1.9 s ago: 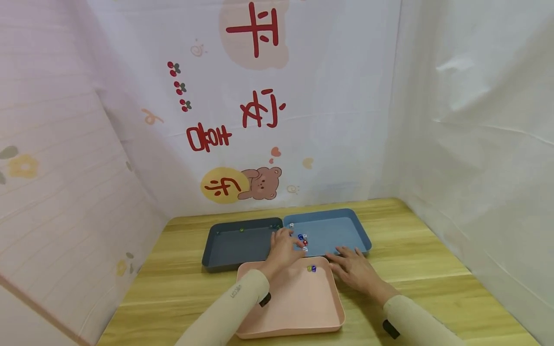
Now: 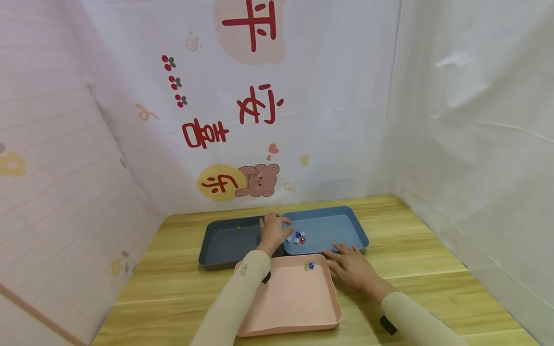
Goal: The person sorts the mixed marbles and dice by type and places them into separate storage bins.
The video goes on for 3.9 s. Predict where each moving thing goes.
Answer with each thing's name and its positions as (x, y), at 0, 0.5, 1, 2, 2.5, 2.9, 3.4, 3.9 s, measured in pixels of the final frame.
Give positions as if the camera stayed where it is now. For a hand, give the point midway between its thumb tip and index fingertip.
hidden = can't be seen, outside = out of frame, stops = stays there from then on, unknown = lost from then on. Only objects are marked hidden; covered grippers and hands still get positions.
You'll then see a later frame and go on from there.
yellow-green glass marble: (306, 267) (306, 267) (306, 267) (306, 268) (306, 267) (305, 259) (289, 238) (267, 229)
left hand: (293, 227) (299, 237) (304, 255) (308, 271) (308, 270) (307, 259) (290, 240) (268, 231)

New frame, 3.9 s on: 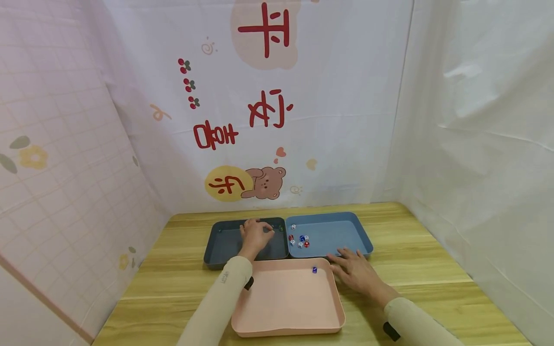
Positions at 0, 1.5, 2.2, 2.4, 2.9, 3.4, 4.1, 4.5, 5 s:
blue die: (314, 270) (314, 270) (314, 270) (314, 270) (314, 270) (313, 271) (314, 273) (314, 262) (310, 244)
left hand: (274, 233) (285, 229) (312, 254) (315, 261) (317, 270) (315, 275) (315, 276) (315, 265) (311, 247)

